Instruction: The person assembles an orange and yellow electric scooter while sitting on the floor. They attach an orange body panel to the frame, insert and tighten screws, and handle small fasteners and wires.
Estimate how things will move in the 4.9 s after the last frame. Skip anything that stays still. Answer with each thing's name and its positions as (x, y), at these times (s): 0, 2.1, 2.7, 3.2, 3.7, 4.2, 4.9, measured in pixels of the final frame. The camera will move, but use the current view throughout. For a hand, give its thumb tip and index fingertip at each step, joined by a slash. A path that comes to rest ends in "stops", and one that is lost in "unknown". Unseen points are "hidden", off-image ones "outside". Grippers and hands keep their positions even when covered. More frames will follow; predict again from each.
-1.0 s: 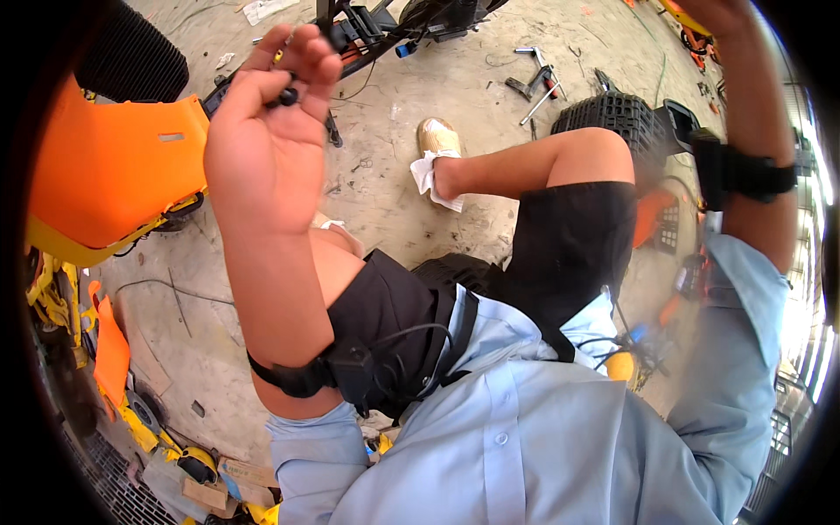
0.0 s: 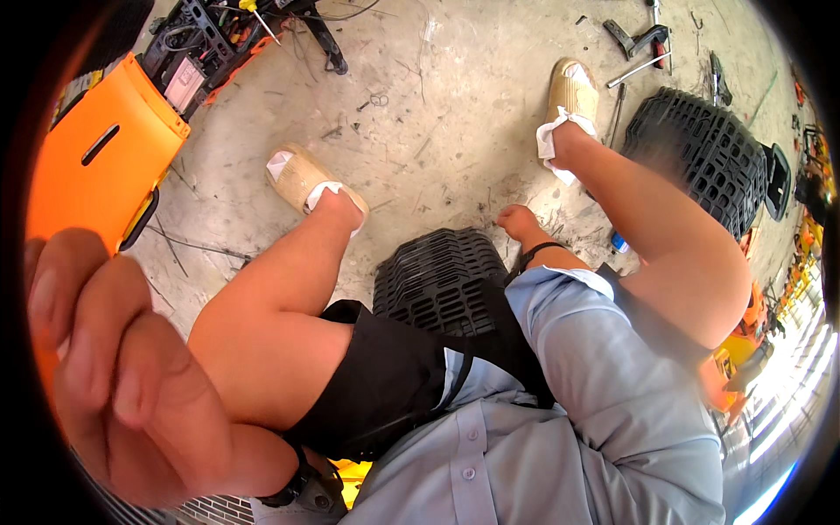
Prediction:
small bunch of dark bolts: hidden hidden hidden outside outside (335, 502) (329, 405)
left hand: (86, 357)/(45, 264) (108, 291)/(87, 243) (140, 450)/(176, 359) outside outside (327, 303)/(327, 271) (135, 339)/(375, 300)
right hand: (497, 220)/(502, 217) (482, 223)/(494, 223) (259, 415)/outside unknown

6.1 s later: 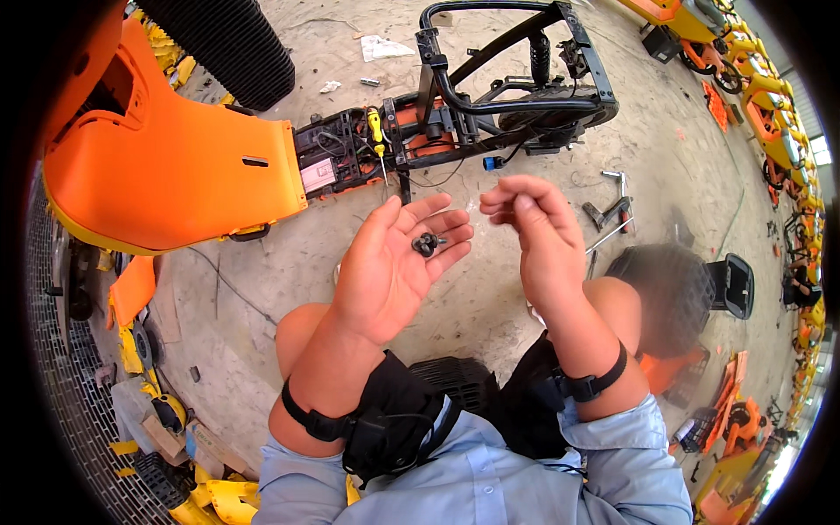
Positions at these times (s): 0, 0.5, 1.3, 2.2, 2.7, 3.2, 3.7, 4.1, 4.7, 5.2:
small bunch of dark bolts: (424, 244) hidden hidden hidden hidden (452, 263) hidden hidden hidden hidden
left hand: (393, 200)/(449, 201) (461, 220)/(490, 213) (356, 177)/(407, 173) (357, 170)/(388, 173) (369, 178)/(392, 182) (398, 183)/(409, 187) (455, 201)/(464, 199) (470, 222)/(474, 218) (478, 226)/(475, 228) (475, 230)/(473, 229)
right hand: (515, 202)/(497, 177) (491, 217)/(462, 218) (467, 280)/(466, 278) (451, 271)/(449, 269) (451, 271)/(449, 266) (459, 269)/(465, 267) (467, 244)/(463, 244) (552, 174)/(535, 162) (571, 182)/(558, 157) (540, 184)/(533, 175)

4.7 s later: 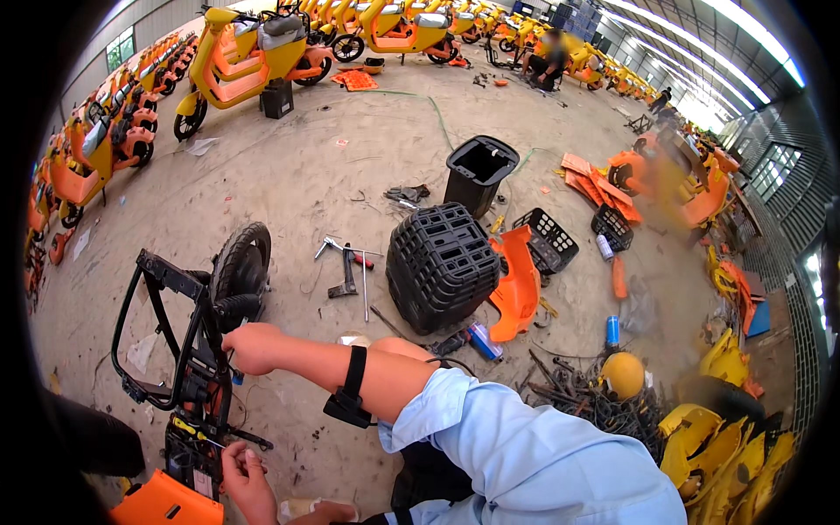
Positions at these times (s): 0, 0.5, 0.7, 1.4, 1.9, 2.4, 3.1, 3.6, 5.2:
left hand: (243, 449)/(247, 448) (244, 453)/(245, 452) (253, 456)/(254, 458) (249, 458)/(227, 438) unknown
right hand: (247, 359)/(232, 352) (239, 383)/(236, 379) (239, 387)/(236, 382) (235, 382)/(225, 369) (234, 369)/(226, 357) (237, 365)/(227, 350) (249, 375)/(242, 369) (247, 381)/(241, 376) (140, 363)/(118, 319)

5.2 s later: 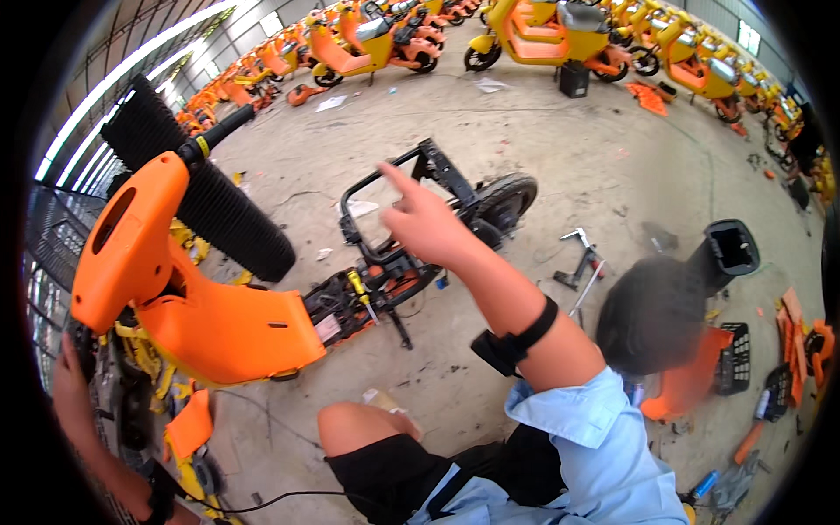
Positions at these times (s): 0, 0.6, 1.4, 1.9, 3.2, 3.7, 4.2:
left hand: (69, 336)/(67, 353) (66, 339)/(66, 358) (67, 343)/(63, 360) (90, 378)/(66, 360) (70, 346)/(65, 329) (72, 328)/(66, 313) (69, 317)/(65, 301)
right hand: (393, 217)/(390, 174) (443, 245)/(434, 222) (452, 239)/(448, 202) (456, 214)/(466, 223) (425, 256)/(444, 247) (446, 283)/(461, 288) (472, 303)/(480, 294)

